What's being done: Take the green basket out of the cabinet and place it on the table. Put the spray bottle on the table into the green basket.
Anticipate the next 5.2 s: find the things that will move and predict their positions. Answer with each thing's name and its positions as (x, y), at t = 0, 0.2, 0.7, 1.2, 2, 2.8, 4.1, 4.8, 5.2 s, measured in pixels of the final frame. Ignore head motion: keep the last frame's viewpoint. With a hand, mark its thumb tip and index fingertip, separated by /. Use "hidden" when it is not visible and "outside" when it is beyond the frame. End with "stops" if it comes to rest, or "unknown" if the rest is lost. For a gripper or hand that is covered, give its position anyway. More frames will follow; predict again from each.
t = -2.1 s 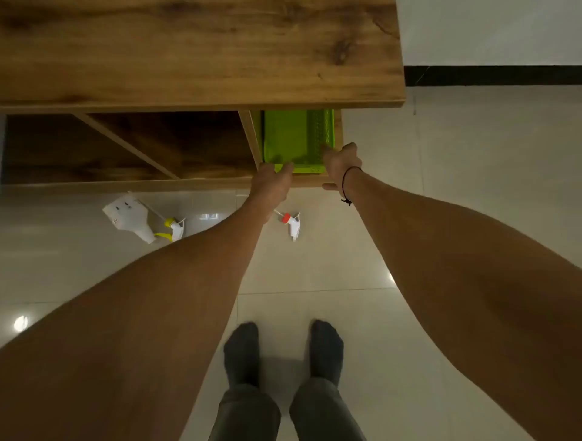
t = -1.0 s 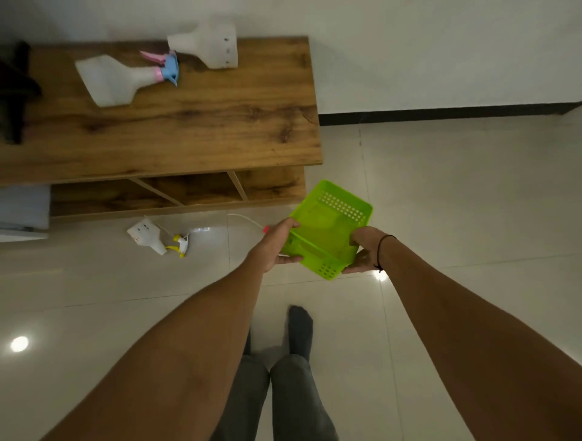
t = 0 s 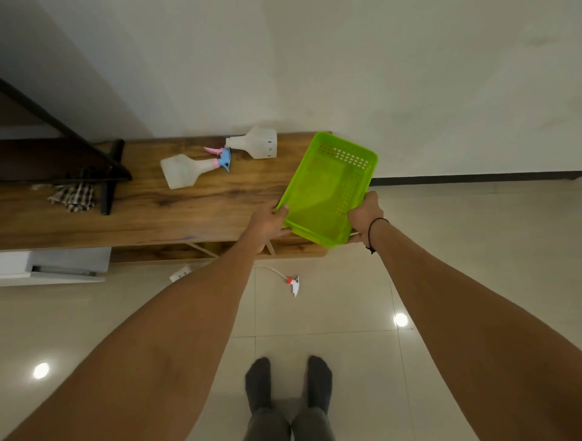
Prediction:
green plastic basket: (327, 189) (318, 183) (308, 184) (307, 185) (314, 185) stops
spray bottle with blue and pink head: (192, 169) (192, 169) (192, 169) (192, 169) (195, 166) (194, 162) (308, 150) stops
left hand: (287, 208)/(287, 204) (276, 199)/(275, 196) (270, 208)/(266, 197) (256, 185)/(246, 179) (201, 182)/(179, 148) (199, 180)/(172, 162) (303, 173)/(296, 174) (296, 172)/(300, 172) (283, 192)/(288, 193)
right hand: (349, 213)/(357, 205) (335, 203)/(343, 196) (321, 204)/(331, 197) (325, 184)/(343, 172) (225, 156)/(240, 145) (178, 159)/(192, 161) (302, 152)/(314, 144) (317, 169)/(318, 159) (306, 189)/(307, 182)

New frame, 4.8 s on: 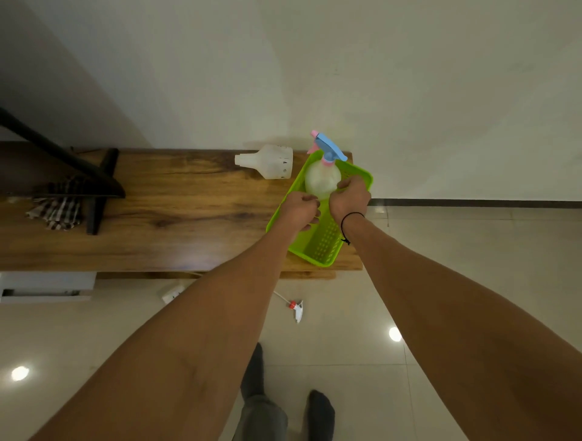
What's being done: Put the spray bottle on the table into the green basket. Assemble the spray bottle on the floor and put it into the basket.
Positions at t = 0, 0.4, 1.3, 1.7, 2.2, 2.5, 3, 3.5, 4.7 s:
white spray head with red collar: (297, 309) (297, 309) (297, 309) (297, 309) (287, 310) (273, 318) (234, 318) (223, 314) (192, 341)
translucent white bottle body: (174, 294) (174, 294) (174, 294) (174, 294) (174, 294) (174, 294) (174, 294) (179, 302) (124, 345)
left hand: (315, 201)/(319, 202) (302, 229)/(307, 228) (251, 307)/(253, 306) (248, 309)/(250, 309) (245, 307)/(248, 307) (227, 311)/(231, 311) (184, 314)/(175, 311) (188, 297)/(169, 294) (106, 330)/(112, 352)
right hand: (339, 199)/(339, 187) (330, 226)/(331, 218) (272, 307)/(270, 301) (282, 316)/(282, 305) (289, 310)/(289, 305) (272, 316)/(273, 310) (233, 318)/(232, 311) (221, 314)/(221, 309) (192, 349)/(180, 324)

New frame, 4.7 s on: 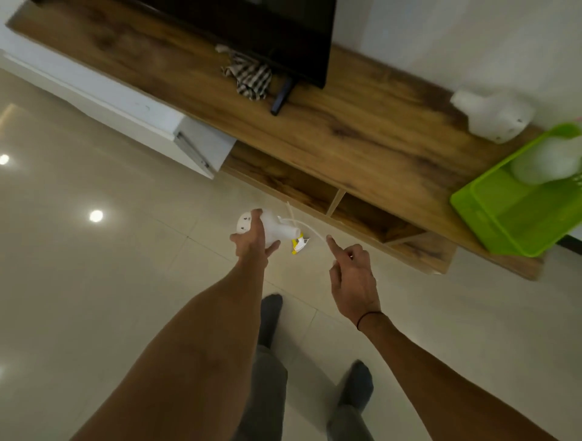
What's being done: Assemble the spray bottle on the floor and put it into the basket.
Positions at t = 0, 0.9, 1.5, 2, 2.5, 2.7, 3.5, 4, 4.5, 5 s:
white spray head with red collar: (337, 256) (444, 195) (451, 154) (443, 137) (442, 140) (442, 142) (458, 140) (469, 134) (480, 144) (477, 158)
translucent white bottle body: (265, 228) (313, 157) (344, 141) (369, 133) (379, 135) (384, 140) (395, 138) (400, 135) (404, 142) (401, 154)
left hand: (262, 206)/(249, 229) (307, 124)/(293, 162) (340, 110)/(318, 146) (373, 101)/(343, 133) (389, 107)/(358, 129) (394, 112)/(367, 136) (405, 100)/(377, 134) (418, 98)/(393, 130) (420, 106)/(397, 141) (415, 122)/(393, 146)
right hand: (335, 263)/(333, 234) (439, 212)/(433, 177) (447, 172)/(434, 146) (425, 151)/(428, 124) (417, 156)/(433, 136) (418, 161)/(433, 141) (430, 154)/(439, 147) (441, 146)/(447, 138) (451, 154)/(453, 147) (448, 166)/(447, 166)

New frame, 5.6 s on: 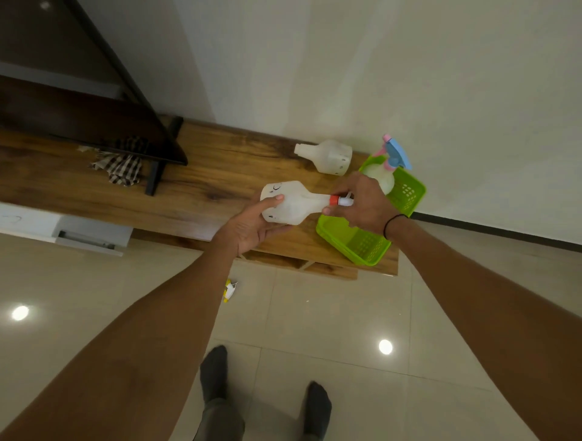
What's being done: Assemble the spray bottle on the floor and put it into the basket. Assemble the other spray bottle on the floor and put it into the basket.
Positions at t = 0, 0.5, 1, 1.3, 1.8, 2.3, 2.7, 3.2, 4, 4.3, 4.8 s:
white spray head with red collar: (343, 201) (408, 207) (416, 195) (401, 193) (409, 193) stops
translucent white bottle body: (291, 203) (347, 208) (378, 209) (377, 210) (383, 210) stops
translucent white bottle body: (327, 156) (327, 156) (327, 156) (327, 156) (327, 156) (327, 156) (327, 156) (323, 154) (207, 241) (188, 276) (176, 293)
left hand: (282, 199)/(281, 195) (340, 210)/(327, 202) (376, 221)/(370, 214) (380, 225)/(385, 221) (366, 215)/(365, 212) (335, 190)/(335, 187) (311, 178)/(314, 172) (303, 177)/(297, 169) (225, 249)/(213, 242) (205, 283)/(192, 275) (189, 299)/(170, 290)
right hand: (323, 211)/(334, 204) (391, 214)/(404, 188) (409, 207)/(418, 194) (399, 201)/(404, 191) (392, 206)/(411, 180) (352, 183)/(368, 164) (321, 176)/(333, 157) (323, 175)/(321, 147) (202, 269)/(216, 234) (191, 303)/(196, 268) (181, 321)/(185, 281)

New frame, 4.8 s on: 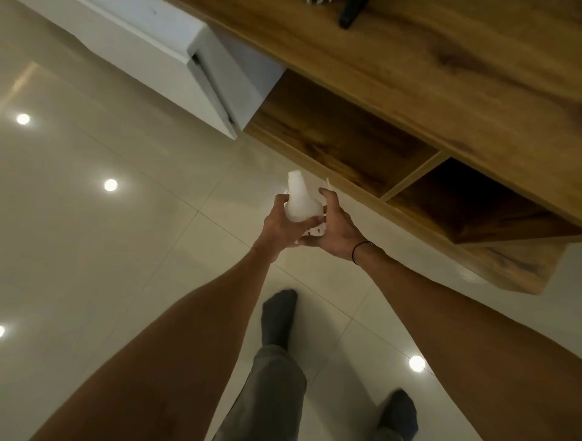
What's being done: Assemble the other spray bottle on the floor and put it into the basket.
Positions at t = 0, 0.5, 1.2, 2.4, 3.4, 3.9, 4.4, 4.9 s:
translucent white bottle body: (303, 203) (298, 210) (278, 225) (284, 197) (409, 113) (464, 85) (501, 65) (528, 75)
white spray head with yellow trigger: (334, 230) (334, 230) (340, 231) (414, 212) (529, 74) outside outside outside
left hand: (321, 217)/(293, 197) (311, 224)/(289, 205) (286, 245)/(271, 217) (279, 229)/(272, 169) (410, 142)/(435, 49) (469, 115)/(505, 4) outside/(458, 30) outside/(527, 72)
right hand: (299, 242)/(318, 191) (324, 245)/(329, 215) (338, 232)/(341, 225) (413, 192)/(410, 194) (511, 91)/(544, 30) outside outside outside

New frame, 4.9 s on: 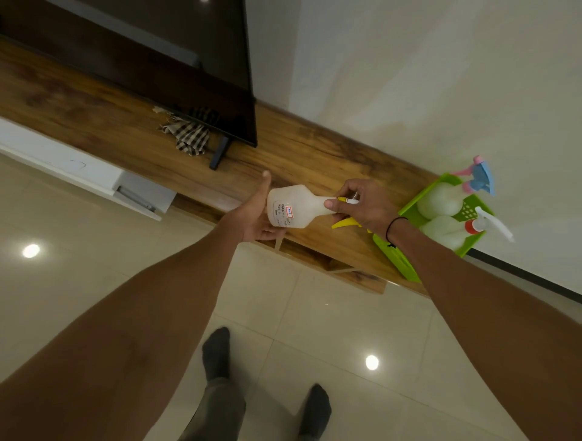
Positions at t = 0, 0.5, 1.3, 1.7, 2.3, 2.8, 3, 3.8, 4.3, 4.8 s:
green plastic basket: (435, 227) (435, 227) (435, 227) (435, 227) (435, 227) (435, 227) (429, 224) (393, 209) (345, 192) (293, 180)
spray bottle with blue and pink head: (449, 195) (449, 195) (449, 195) (449, 195) (449, 195) (449, 195) (449, 195) (401, 174) (350, 153) (296, 142)
white spray head with red collar: (486, 222) (486, 222) (486, 222) (486, 222) (486, 222) (486, 222) (486, 222) (443, 199) (387, 174) (319, 157)
translucent white bottle body: (444, 233) (444, 233) (444, 233) (444, 233) (444, 233) (444, 233) (444, 233) (402, 210) (356, 196) (305, 183)
translucent white bottle body: (296, 206) (309, 209) (340, 214) (360, 224) (426, 231) (420, 242) (414, 235) (371, 223) (320, 209) (265, 197)
white spray head with yellow trigger: (348, 205) (362, 208) (398, 218) (419, 224) (472, 225) (431, 224) (423, 210) (386, 207) (332, 192) (273, 179)
left hand: (276, 175)/(290, 209) (297, 191)/(300, 207) (333, 197)/(331, 208) (363, 203)/(352, 216) (404, 220)/(396, 218) (397, 237)/(382, 220) (388, 233)/(388, 221) (356, 226)/(346, 211) (302, 211)/(295, 199) (247, 203)/(244, 189)
right hand: (325, 204)/(337, 204) (338, 208)/(350, 208) (373, 215)/(386, 219) (396, 223)/(407, 222) (449, 228)/(468, 214) (436, 227)/(435, 198) (428, 221)/(430, 196) (401, 246)/(422, 222) (358, 233)/(375, 219) (301, 212)/(318, 201)

